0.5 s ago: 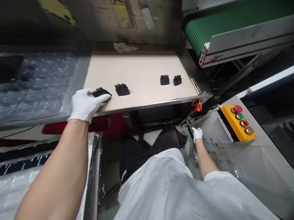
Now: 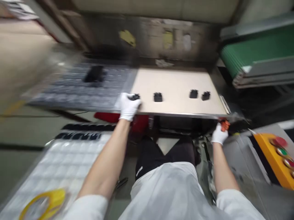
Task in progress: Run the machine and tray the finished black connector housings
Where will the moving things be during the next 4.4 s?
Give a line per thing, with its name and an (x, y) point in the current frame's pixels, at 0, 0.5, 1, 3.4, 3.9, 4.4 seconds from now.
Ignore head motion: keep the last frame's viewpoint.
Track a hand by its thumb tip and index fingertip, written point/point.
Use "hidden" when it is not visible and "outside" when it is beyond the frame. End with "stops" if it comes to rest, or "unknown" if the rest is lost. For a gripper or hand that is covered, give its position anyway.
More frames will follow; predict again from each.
black connector housing: (134, 97) (147, 130) (156, 143) hidden hidden hidden
orange air blow gun: (225, 125) (228, 140) (189, 156) hidden hidden (176, 147)
left hand: (141, 101)/(133, 98) (152, 130)/(153, 129) (157, 148)/(157, 144) unknown
right hand: (218, 124)/(218, 127) (210, 138)/(211, 140) (186, 164)/(189, 166) unknown

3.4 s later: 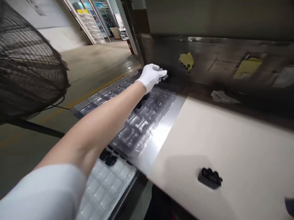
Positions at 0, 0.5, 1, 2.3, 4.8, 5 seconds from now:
black connector housing: (210, 178) (210, 178) (210, 178) outside (119, 164) (118, 167)

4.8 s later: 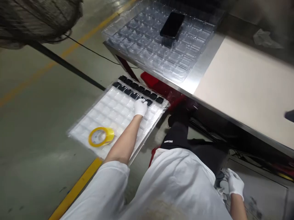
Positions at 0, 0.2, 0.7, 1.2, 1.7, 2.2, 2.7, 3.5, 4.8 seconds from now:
stack of clear plastic trays: hidden hidden hidden (195, 112) (191, 118) (194, 122) (192, 119) (184, 149) (185, 147)
left hand: (146, 103)/(145, 103) (148, 105)/(148, 103) (185, 135)/(187, 133) (193, 111)/(192, 104) (192, 135)/(187, 122) (183, 136)/(179, 124) (189, 140)/(189, 127) (191, 163)/(189, 152) (191, 140)/(190, 129)
right hand: (227, 167)/(227, 169) (219, 149)/(219, 150) (196, 106)/(196, 108) (195, 109)/(195, 113) (191, 131)/(192, 137) (198, 138)/(198, 144) (189, 141)/(191, 146) (193, 163)/(190, 169) (190, 134)/(191, 138)

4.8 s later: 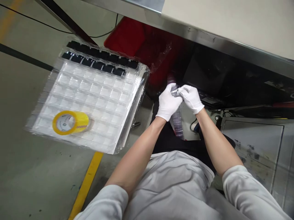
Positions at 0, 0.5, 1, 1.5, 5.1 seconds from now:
stack of clear plastic trays: (175, 107) (173, 108) (175, 107) (169, 112) hidden
clear plastic tray: hidden (194, 107) (190, 106) (226, 91) hidden
left hand: (181, 97)/(178, 85) (169, 100)/(170, 85) (173, 99)/(175, 86) (167, 102)/(169, 87) unknown
right hand: (178, 89)/(180, 94) (212, 80)/(215, 86) (188, 105)/(192, 102) (235, 110)/(244, 109) unknown

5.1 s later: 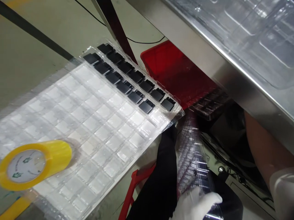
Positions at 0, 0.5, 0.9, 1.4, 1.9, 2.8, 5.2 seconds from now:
stack of clear plastic trays: hidden (200, 175) (214, 208) (216, 214) (207, 208) (205, 211) outside
clear plastic tray: hidden hidden hidden hidden (226, 212) outside (275, 208)

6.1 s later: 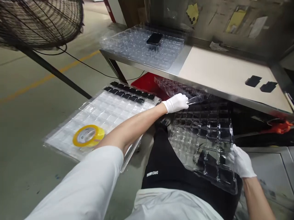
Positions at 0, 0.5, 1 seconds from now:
stack of clear plastic trays: (177, 90) (169, 89) hidden
clear plastic tray: (203, 141) (200, 140) (197, 136)
left hand: (185, 105)/(183, 107) (166, 99)/(167, 105) unknown
right hand: (230, 146)/(232, 149) (225, 145)/(227, 146) (218, 135)/(220, 143)

